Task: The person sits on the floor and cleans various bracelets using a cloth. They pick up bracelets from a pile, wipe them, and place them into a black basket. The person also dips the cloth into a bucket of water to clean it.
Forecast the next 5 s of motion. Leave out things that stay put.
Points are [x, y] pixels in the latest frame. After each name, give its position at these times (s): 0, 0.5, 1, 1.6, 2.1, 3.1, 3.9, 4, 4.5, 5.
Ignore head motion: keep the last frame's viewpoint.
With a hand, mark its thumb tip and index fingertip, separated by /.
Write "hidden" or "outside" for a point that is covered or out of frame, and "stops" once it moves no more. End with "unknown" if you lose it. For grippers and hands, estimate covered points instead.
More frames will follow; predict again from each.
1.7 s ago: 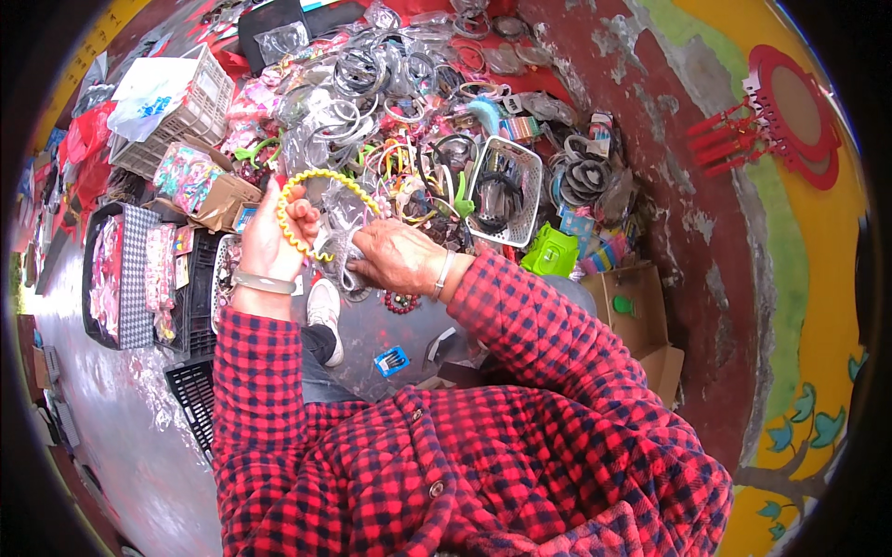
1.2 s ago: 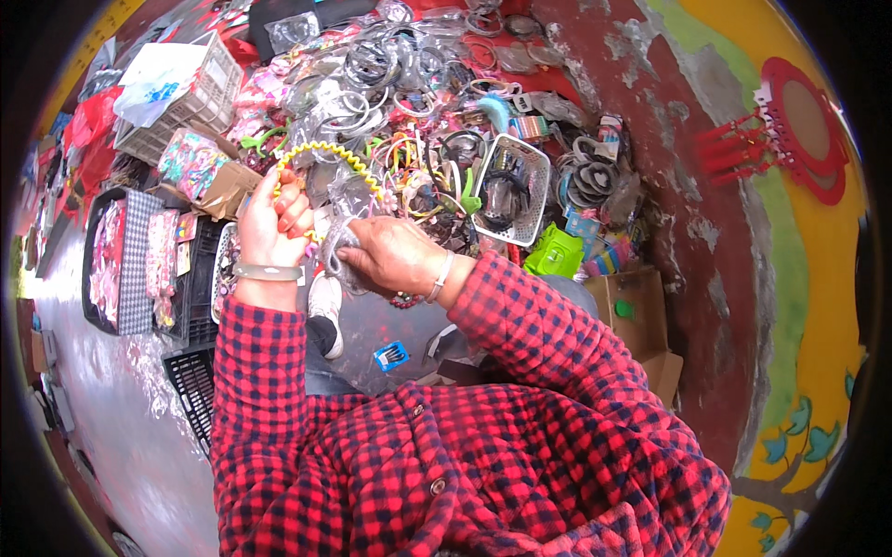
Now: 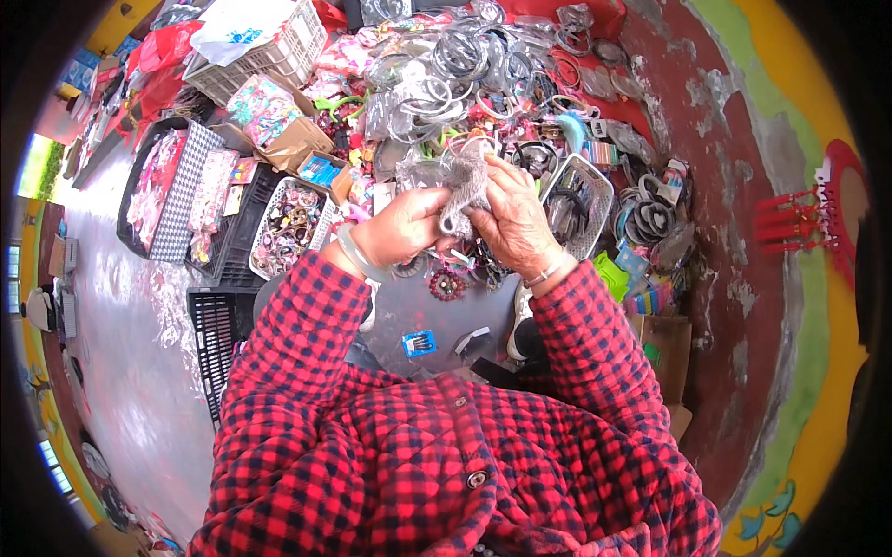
yellow wavy headband: hidden hidden [449, 225] [467, 216] [464, 194] [460, 187] [475, 227] [487, 232] [453, 212] [466, 173]
gray-brown cloth: [464, 192] [474, 234] [477, 207] [484, 241] [505, 217] [497, 209] [489, 215] [494, 226] [487, 205] [530, 200]
left hand: [455, 224]/[470, 221] [464, 249]/[459, 255] [450, 206]/[450, 225] [446, 215]/[451, 225] [436, 202]/[455, 210] [444, 196]/[461, 197] [467, 233]/[468, 238] [463, 235]/[468, 237] [441, 203]/[450, 206] [419, 176]/[430, 186]
right hand: [472, 214]/[466, 179] [473, 194]/[476, 208] [473, 205]/[465, 192] [489, 187]/[475, 191] [504, 186]/[486, 187] [495, 186]/[480, 182] [481, 188]/[482, 195] [491, 179]/[488, 186] [481, 194]/[472, 200] [545, 151]/[532, 153]

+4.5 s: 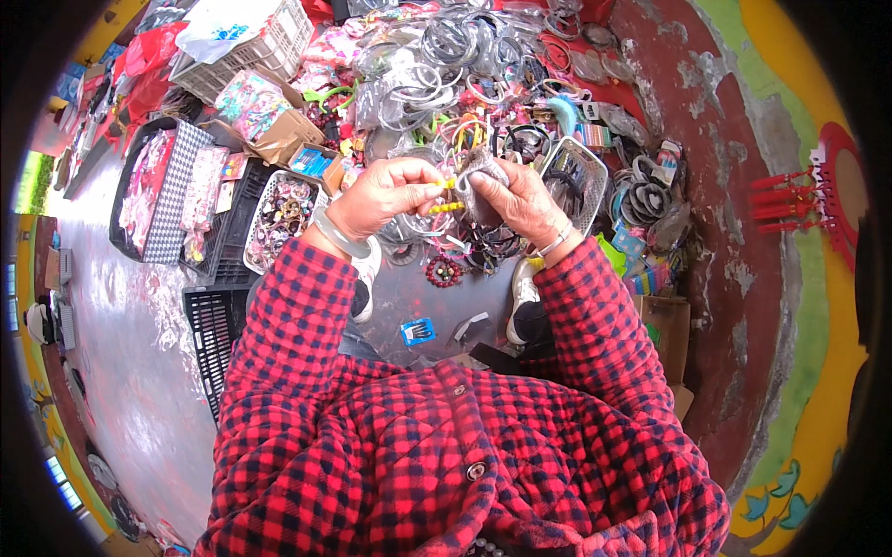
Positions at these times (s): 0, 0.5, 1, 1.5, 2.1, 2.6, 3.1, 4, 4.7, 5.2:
yellow wavy headband: [449, 195] [460, 155] [405, 127] [394, 133] [374, 120] [185, 302] [214, 341] [233, 340] [244, 351] [236, 346]
gray-brown cloth: [482, 187] [525, 182] [490, 164] [438, 165] [478, 195] [480, 225] [500, 229] [511, 232] [498, 227] [529, 206]
left hand: [436, 186]/[445, 189] [412, 160]/[424, 170] [356, 121]/[376, 120] [401, 132]/[420, 127] [407, 136]/[415, 143] [176, 320]/[174, 309] [215, 358]/[213, 354] [232, 353]/[233, 352] [240, 356]/[241, 358] [228, 350]/[229, 349]
right hand: [476, 176]/[467, 183] [538, 132]/[526, 135] [508, 152]/[491, 140] [441, 188]/[436, 158] [491, 165]/[485, 150] [493, 183]/[493, 177] [506, 203]/[502, 195] [508, 215]/[509, 213] [499, 222]/[499, 218] [574, 188]/[538, 156]

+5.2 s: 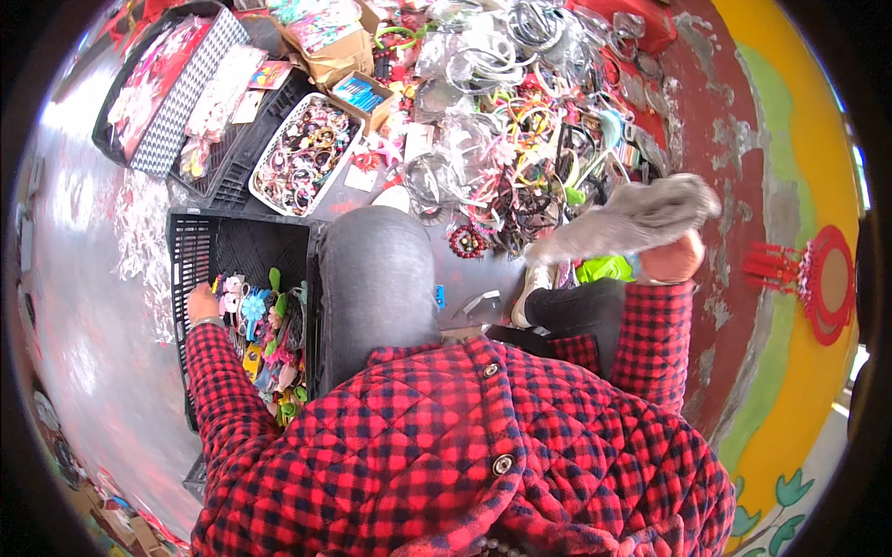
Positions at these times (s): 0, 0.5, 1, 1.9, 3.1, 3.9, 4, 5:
gray-brown cloth: [641, 220] [675, 257] [669, 257] [655, 254] [652, 231] [633, 223] [635, 222] [629, 217]
pale pink flower headband: [488, 167] [488, 167] [488, 167] [496, 156] [616, 124] [609, 172] [612, 174] [604, 170]
left hand: [206, 288]/[207, 286] [385, 94]/[371, 95] [431, 194]/[429, 195] [489, 164]/[489, 167] [621, 154]/[614, 161] [601, 234]/[608, 234] [599, 238]/[610, 236] [592, 242]/[607, 239]
right hand: [683, 222]/[662, 186] [705, 221]/[691, 204] [632, 255]/[665, 217] [620, 253]/[637, 217] [665, 205]/[651, 186] [657, 197]/[647, 188] stops

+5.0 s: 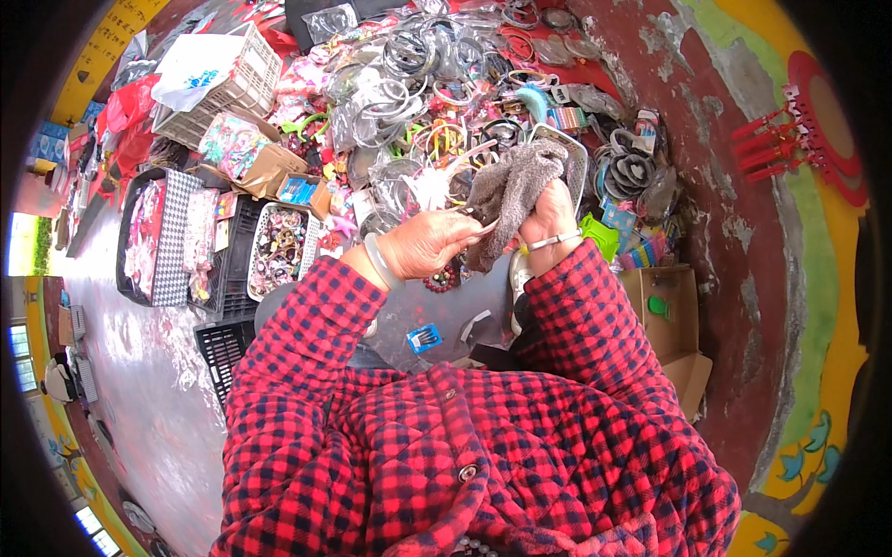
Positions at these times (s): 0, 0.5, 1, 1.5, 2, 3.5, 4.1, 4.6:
gray-brown cloth: [513, 192] [479, 197] [522, 192] [513, 188] [475, 205] [509, 199] [462, 205] [456, 208]
pale pink flower headband: [460, 164] [461, 145] [464, 186] [460, 218] [458, 146] [457, 185] [402, 172] [398, 179]
left hand: [470, 241]/[486, 230] [458, 211]/[467, 208] [465, 234]/[475, 214] [462, 234]/[472, 221] [451, 218]/[468, 202] [453, 222]/[464, 209] [414, 155]/[424, 156] [429, 159]/[443, 159]
right hand: [529, 152]/[514, 151] [486, 170]/[471, 166] [545, 149]/[527, 143] [524, 151]/[504, 148] [469, 194]/[460, 172] [510, 166]/[494, 164] [462, 195]/[450, 175] [448, 205]/[440, 184]

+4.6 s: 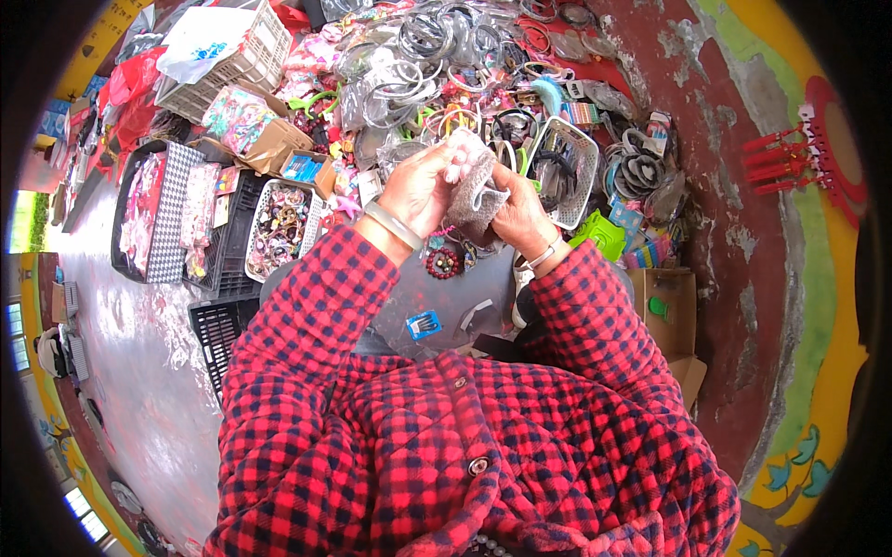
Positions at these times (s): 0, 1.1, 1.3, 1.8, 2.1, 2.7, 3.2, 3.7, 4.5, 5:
gray-brown cloth: [475, 194] [502, 185] [544, 156] [501, 175] [558, 175] [506, 213] [536, 202] [520, 210] [497, 215] [538, 197]
pale pink flower headband: [459, 153] [393, 136] [439, 148] [466, 142] [492, 149] [469, 228] [475, 206] [475, 212] [459, 227] [481, 183]
left hand: [451, 141]/[465, 142] [375, 101]/[385, 105] [447, 140]/[461, 121] [496, 207]/[515, 170] [483, 185]/[494, 183] [484, 220]/[484, 221] [444, 219]/[452, 219] [464, 220]/[469, 223] [464, 221]/[462, 225] [431, 190]/[463, 181]
right hand: [467, 190]/[459, 167] [528, 155]/[510, 147] [570, 139]/[553, 123] [520, 155]/[499, 145] [572, 147]/[552, 138] [482, 210]/[485, 195] [507, 193]/[510, 185] [504, 192]/[505, 201] [493, 195]/[499, 204] [540, 167]/[524, 167]

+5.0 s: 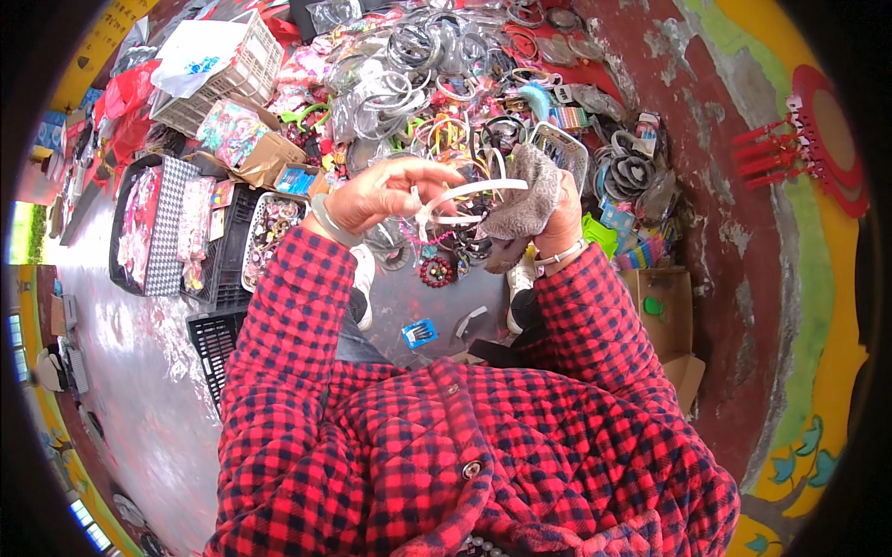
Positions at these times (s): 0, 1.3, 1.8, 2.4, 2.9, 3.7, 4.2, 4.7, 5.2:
gray-brown cloth: [524, 202] [543, 174] [505, 167] [520, 173] [483, 175] [442, 211] [451, 206] [470, 186] [498, 183]
pale pink flower headband: [467, 191] [430, 136] [483, 142] [487, 151] [480, 129] [443, 135] [449, 139] [417, 152] [479, 156]
left hand: [416, 198]/[449, 189] [365, 125]/[377, 147] [463, 190]/[474, 206] [471, 221]/[470, 216] [467, 198]/[472, 197] [420, 139]/[431, 163] [431, 138]/[452, 150] [405, 135]/[426, 146] [460, 183]/[457, 203]
right hand: [525, 172]/[510, 173] [583, 144]/[560, 132] [528, 146]/[493, 142] [541, 146]/[523, 141] [490, 165]/[476, 154] [454, 222]/[461, 214] [459, 210]/[456, 200] [489, 169]/[472, 161] [530, 157]/[516, 143]

